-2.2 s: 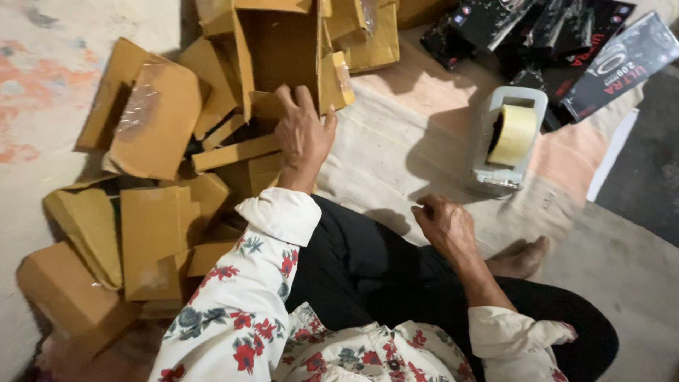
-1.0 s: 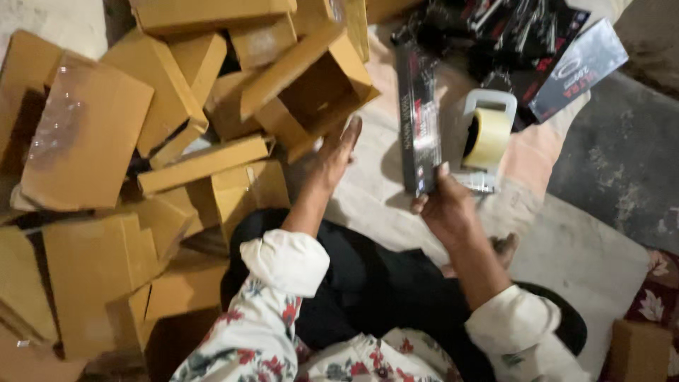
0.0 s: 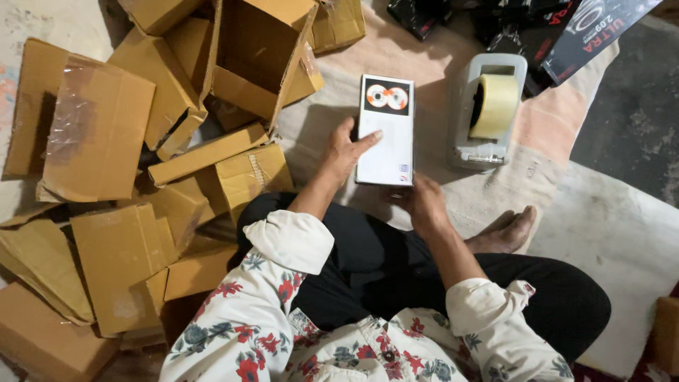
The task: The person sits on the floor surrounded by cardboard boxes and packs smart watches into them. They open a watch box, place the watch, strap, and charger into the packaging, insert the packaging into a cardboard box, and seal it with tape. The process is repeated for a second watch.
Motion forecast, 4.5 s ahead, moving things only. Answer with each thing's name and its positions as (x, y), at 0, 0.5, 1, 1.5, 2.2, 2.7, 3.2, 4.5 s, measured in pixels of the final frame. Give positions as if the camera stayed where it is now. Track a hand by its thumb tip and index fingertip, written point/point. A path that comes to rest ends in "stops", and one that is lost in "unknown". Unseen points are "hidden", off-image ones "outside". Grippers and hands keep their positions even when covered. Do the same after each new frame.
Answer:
black ULTRA watch box lid: (384, 129) (383, 122) (389, 128) (367, 120) (349, 112) (349, 112) (359, 110) (370, 116)
white box tray with watch, strap and charger: (386, 131) (391, 128) (396, 132) (403, 134) (408, 114) (425, 115) (478, 100) (445, 126)
left hand: (382, 132)/(372, 118) (386, 131)/(376, 135) (392, 136)/(381, 147) (353, 116)/(348, 124) (370, 118)/(363, 111) (353, 115)/(325, 107) (364, 144)/(347, 124) (383, 99)/(428, 110)
right hand: (409, 171)/(394, 172) (393, 163)/(398, 146) (390, 159)/(399, 143) (428, 156)/(414, 158) (406, 151)/(406, 148) (416, 154)/(422, 142) (471, 146)/(473, 128) (430, 152)/(504, 93)

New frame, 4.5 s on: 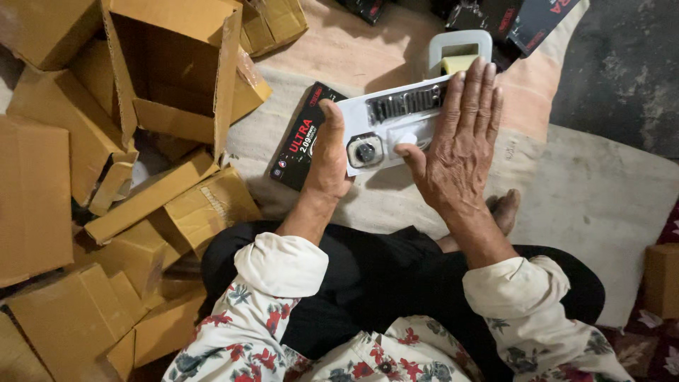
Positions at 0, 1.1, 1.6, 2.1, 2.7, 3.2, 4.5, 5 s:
black ULTRA watch box lid: (304, 138) (304, 138) (304, 138) (304, 138) (304, 138) (304, 138) (304, 132) (302, 158)
white box tray with watch, strap and charger: (398, 122) (424, 146) (409, 115) (420, 94) (383, 148) (390, 97) (445, 101) (437, 101)
left hand: (327, 105)/(379, 106) (347, 114)/(374, 138) (338, 95)/(361, 104) (385, 124)/(382, 121) (339, 107)/(375, 91) (299, 84)/(335, 76) (306, 169)/(265, 92) (291, 195)/(282, 134)
right hand: (386, 153)/(451, 76) (361, 162)/(394, 91) (482, 115)/(463, 124) (482, 116)/(454, 122) (429, 141)/(414, 140) (421, 134)/(411, 129) (460, 133)/(451, 127) (452, 132)/(444, 131)

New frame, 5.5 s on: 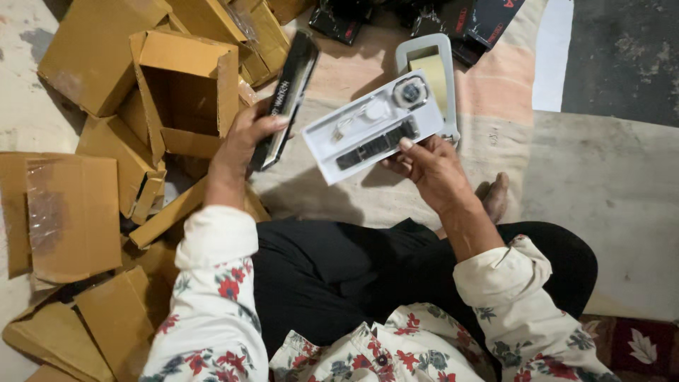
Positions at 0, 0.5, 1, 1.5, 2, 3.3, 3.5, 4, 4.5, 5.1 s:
small brown cardboard box: (188, 95) (188, 95) (188, 95) (188, 95) (188, 95) (313, 122) (344, 119) (358, 128) (349, 127) (351, 133)
black ULTRA watch box lid: (284, 101) (404, 101) (367, 129) (328, 154) (342, 146) (346, 185) (350, 183) (343, 156) (331, 132) (324, 136)
white box tray with watch, strap and charger: (372, 127) (421, 128) (378, 156) hidden hidden hidden hidden hidden hidden hidden
left hand: (284, 125)/(291, 104) (379, 143)/(398, 75) (365, 178)/(369, 104) (319, 148)/(307, 134) (242, 144)/(201, 130) (332, 174)/(332, 158) (358, 184)/(363, 162) (351, 185)/(350, 179) (344, 188)/(346, 189) (348, 187)/(350, 189)
right hand: (405, 141)/(397, 137) (414, 131)/(407, 125) (395, 144)/(382, 138) (347, 180)/(346, 177) (369, 162)/(370, 160) (417, 165)/(410, 184) (412, 173)/(404, 192) (389, 146)/(386, 160) (365, 138)/(373, 139) (352, 182)/(357, 183)

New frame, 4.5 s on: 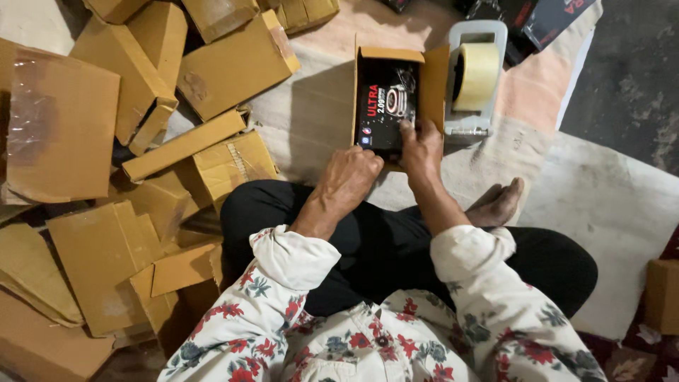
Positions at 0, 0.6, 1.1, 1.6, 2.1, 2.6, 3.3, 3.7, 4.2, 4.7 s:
small brown cardboard box: (395, 104) (392, 110) (387, 107) (394, 99) (387, 101) (380, 102) (376, 107) (372, 102) (374, 102) (389, 102)
strip of clear tape: hidden hidden hidden hidden hidden hidden (461, 137) (452, 142) (446, 160) (387, 106)
left hand: (372, 168)/(373, 170) (372, 168)/(372, 170) (369, 131)/(381, 70) (402, 118)/(405, 72) (422, 129)/(396, 78) (426, 131)/(402, 80) (448, 138)/(395, 83) (447, 138)/(393, 87) (439, 144)/(395, 90) (393, 142)/(357, 100)
right hand: (404, 120)/(409, 123) (383, 164)/(386, 166) (414, 149)/(418, 129) (391, 168)/(406, 134) (401, 171)/(426, 132) (473, 109)/(476, 119) (462, 143)/(455, 154) (453, 150)/(447, 159) (455, 169)/(442, 179) (386, 108)/(426, 70)

